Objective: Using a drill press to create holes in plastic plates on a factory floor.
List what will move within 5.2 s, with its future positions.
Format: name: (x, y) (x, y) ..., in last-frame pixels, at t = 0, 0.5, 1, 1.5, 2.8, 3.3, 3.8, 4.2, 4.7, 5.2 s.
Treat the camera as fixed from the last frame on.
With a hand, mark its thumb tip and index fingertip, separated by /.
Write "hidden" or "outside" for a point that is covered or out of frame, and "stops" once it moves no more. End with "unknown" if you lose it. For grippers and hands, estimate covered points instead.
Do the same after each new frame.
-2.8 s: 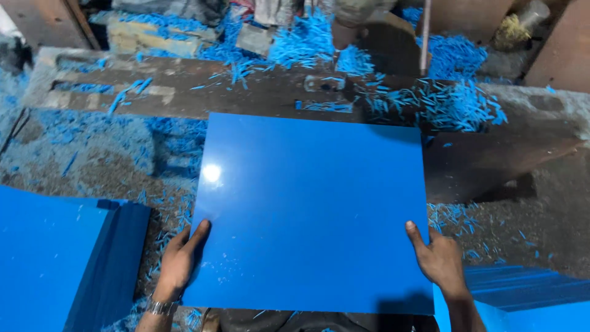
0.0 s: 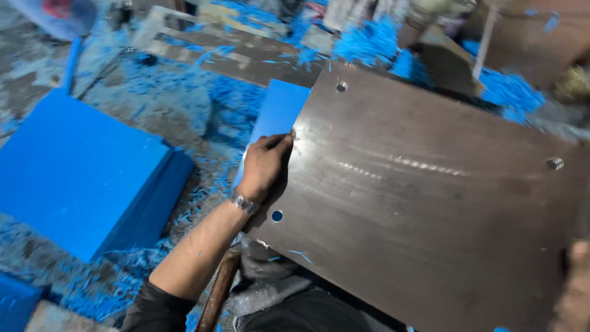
brown metal template with four holes: (424, 203) (369, 197) (360, 199) (357, 196) (358, 197) (349, 196) (330, 195) (293, 185) (284, 183) (291, 184)
left hand: (288, 141)/(287, 137) (262, 156)/(257, 155) (261, 159)/(256, 159) (267, 163)/(259, 164) (264, 162)/(255, 162) (257, 158)/(250, 164) (237, 173)/(233, 186) (200, 184)/(199, 197) (192, 182)/(189, 188) (197, 181)/(201, 192)
right hand: outside/(588, 252) (472, 215)/(471, 219) (463, 216)/(463, 217) (470, 220)/(470, 223) (475, 224)/(473, 227) (508, 273)/(503, 282) (435, 260)/(438, 274) (409, 191)/(424, 204) (383, 119)/(381, 110) (483, 142)/(505, 132)

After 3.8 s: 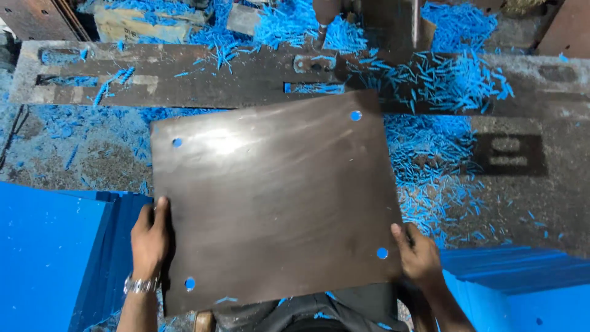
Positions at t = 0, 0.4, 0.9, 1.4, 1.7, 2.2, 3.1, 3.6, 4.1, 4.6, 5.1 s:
brown metal template with four holes: (277, 198) (235, 195) (225, 196) (234, 195) (236, 199) (242, 195) (250, 192) (264, 180) (260, 176) (265, 186) (264, 172)
left hand: (163, 203)/(165, 216) (121, 227)/(128, 240) (110, 229)/(112, 233) (117, 224)/(129, 233) (119, 226)/(131, 232) (123, 222)/(136, 232) (127, 215)/(133, 217) (142, 200)/(155, 208) (150, 199)/(154, 202) (146, 211)/(157, 213) (149, 202)/(157, 205)
right hand: (395, 232)/(401, 242) (356, 175)/(373, 185) (313, 100)/(309, 88) (416, 101)/(435, 87) (340, 99)/(336, 72) (469, 125)/(491, 107) (375, 253)/(368, 227) (384, 239)/(384, 209) (397, 229)/(411, 205) (385, 248)/(404, 219) (383, 224)/(404, 194)

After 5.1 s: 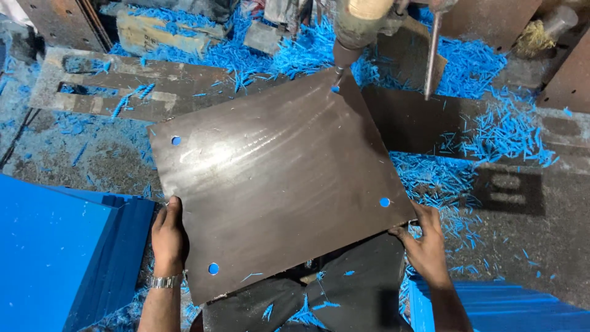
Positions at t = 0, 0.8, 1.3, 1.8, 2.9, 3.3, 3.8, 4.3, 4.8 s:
drill press feed lever: (432, 55) (432, 55) (432, 55) (473, 47) (441, 79) (441, 79) (438, 79) stops
left hand: (174, 201)/(179, 206) (310, 125)/(280, 95) (328, 115)/(299, 86) stops
right hand: (389, 229)/(408, 202) (445, 177)/(460, 147) unknown

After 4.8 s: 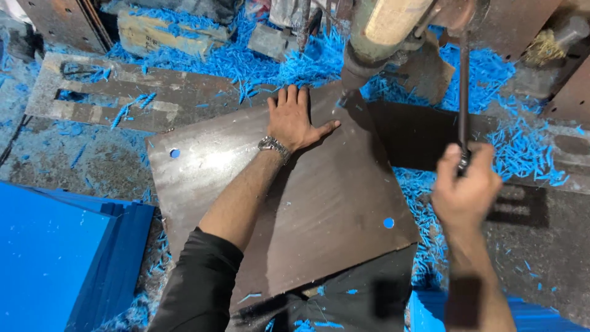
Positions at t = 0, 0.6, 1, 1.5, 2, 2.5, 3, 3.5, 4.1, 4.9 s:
drill press feed lever: (464, 100) (460, 94) (450, 100) (448, 95) (445, 93) (441, 92) (433, 88) (432, 84) (428, 81) (429, 76)
right hand: (455, 153)/(464, 150) (449, 146)/(455, 148) (437, 147)/(444, 144) (430, 145)/(440, 142) (422, 141)/(435, 139) (416, 137)/(429, 137) (408, 129)/(423, 129) (404, 123)/(424, 125) (399, 113)/(420, 114) (401, 100)/(428, 98)

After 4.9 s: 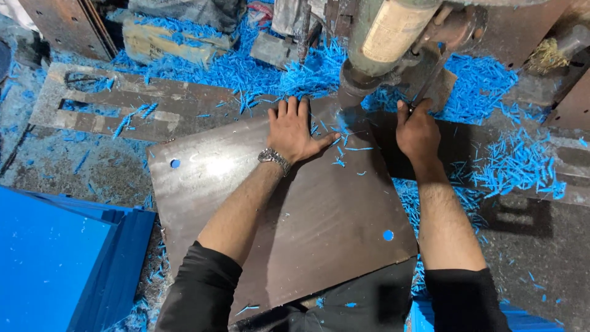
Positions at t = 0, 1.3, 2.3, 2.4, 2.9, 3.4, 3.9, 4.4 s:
brown metal template with four holes: (282, 205) (285, 213) (286, 217) (285, 218) (286, 218) (288, 222) (290, 220) (290, 212)
drill press feed lever: (429, 81) (422, 76) (422, 69) (423, 69) (421, 72) (421, 78) (428, 94) (445, 103)
left hand: (336, 138)/(305, 102) (338, 142)/(304, 104) (335, 147)/(302, 110) (336, 148)/(302, 110) (337, 151)/(304, 114) (337, 151)/(303, 115) (339, 154)/(306, 116) (343, 149)/(308, 113)
right hand: (401, 106)/(428, 104) (406, 85)/(433, 78) (404, 82)/(420, 64) (406, 77)/(419, 62) (428, 59)/(422, 52) (423, 54)/(419, 43) (398, 115)/(414, 120) (579, 71)/(548, 79)

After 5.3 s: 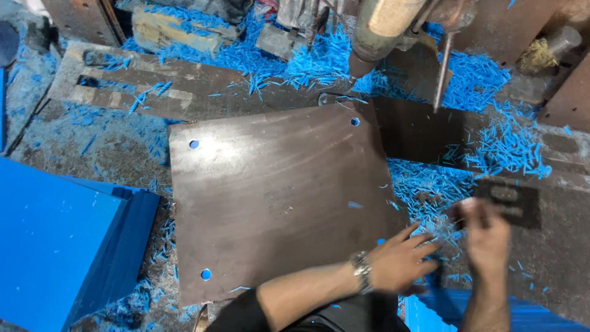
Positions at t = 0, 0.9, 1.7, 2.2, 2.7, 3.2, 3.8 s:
brown metal template with four holes: (286, 203) (220, 204) (220, 208) (218, 206) (223, 233) (272, 224) (301, 202)
left hand: (417, 292)/(438, 260) (112, 213)/(82, 209) (113, 211)/(82, 216) (114, 215)/(83, 220) (126, 223)/(102, 214) (193, 178)/(173, 162) (228, 150)/(208, 134)
right hand: (466, 205)/(457, 209) (284, 321)/(294, 298) (329, 219)/(340, 194) (323, 238)/(325, 213) (328, 301)/(331, 261) (360, 299)/(357, 291) (381, 296)/(382, 274)

